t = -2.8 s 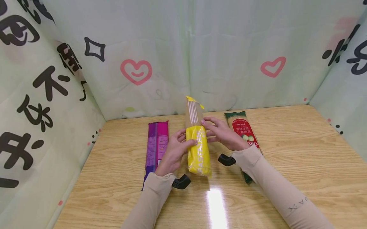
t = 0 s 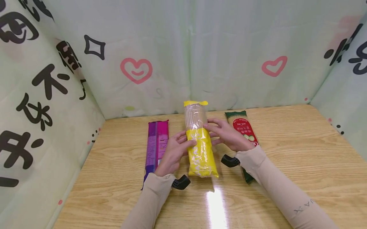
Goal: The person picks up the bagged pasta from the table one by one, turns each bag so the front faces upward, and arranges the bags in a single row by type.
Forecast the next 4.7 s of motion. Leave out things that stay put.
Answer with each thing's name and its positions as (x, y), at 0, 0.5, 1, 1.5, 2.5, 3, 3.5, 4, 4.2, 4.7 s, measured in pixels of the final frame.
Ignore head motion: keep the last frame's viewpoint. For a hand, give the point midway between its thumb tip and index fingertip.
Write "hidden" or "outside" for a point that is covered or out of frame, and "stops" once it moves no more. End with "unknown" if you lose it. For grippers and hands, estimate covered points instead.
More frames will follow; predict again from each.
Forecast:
yellow and clear pasta bag: (199, 137) (201, 137) (203, 137) (205, 139) (206, 143) stops
left hand: (197, 135) (199, 134) (200, 133) (203, 136) (204, 140) (205, 140) (200, 139) (192, 136) (188, 136) (177, 135)
right hand: (210, 123) (210, 123) (211, 122) (212, 126) (213, 130) (214, 131) (217, 131) (213, 128) (208, 129) (197, 130)

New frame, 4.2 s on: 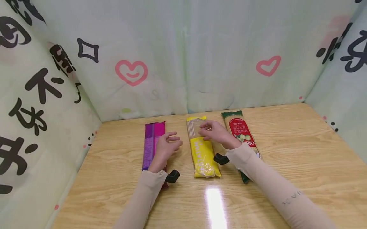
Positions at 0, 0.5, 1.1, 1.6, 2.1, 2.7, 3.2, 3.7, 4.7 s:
left hand: (185, 137) (174, 136) (162, 139) (155, 141) (150, 143) (150, 147) stops
right hand: (204, 129) (193, 131) (183, 134) (176, 137) (174, 141) (169, 144) (167, 144) stops

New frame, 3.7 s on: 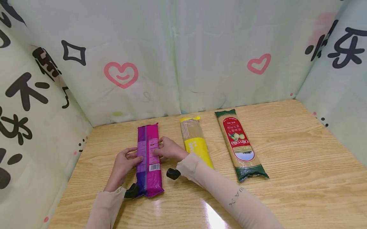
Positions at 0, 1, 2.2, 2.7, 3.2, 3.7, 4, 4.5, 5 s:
purple and magenta pasta bag: (149, 158) (149, 160) (150, 157) (151, 155) (150, 154) (149, 154) (149, 153) (152, 152) (153, 151)
left hand: (146, 152) (146, 151) (153, 147) (157, 148) (153, 148) (151, 148) (152, 147) (153, 147) (155, 146)
right hand: (160, 147) (161, 148) (161, 143) (159, 142) (157, 142) (160, 140) (163, 136) stops

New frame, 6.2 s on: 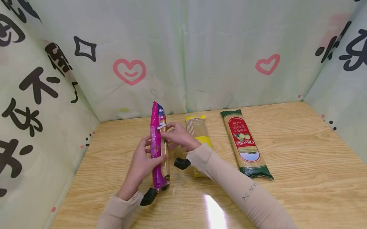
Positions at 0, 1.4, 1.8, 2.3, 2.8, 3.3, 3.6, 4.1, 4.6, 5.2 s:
purple and magenta pasta bag: (159, 146) (159, 144) (160, 144) (162, 145) (162, 146) (162, 146) (162, 146) (163, 148) (162, 151) (163, 152)
right hand: (167, 131) (171, 129) (171, 131) (173, 131) (174, 131) (174, 130) (174, 130) (174, 134) (174, 137) (174, 139)

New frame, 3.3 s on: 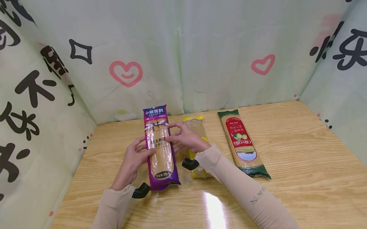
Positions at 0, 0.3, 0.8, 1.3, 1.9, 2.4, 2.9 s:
right hand: (171, 132) (171, 132) (171, 135) (171, 138) (172, 140) (174, 139) (176, 136)

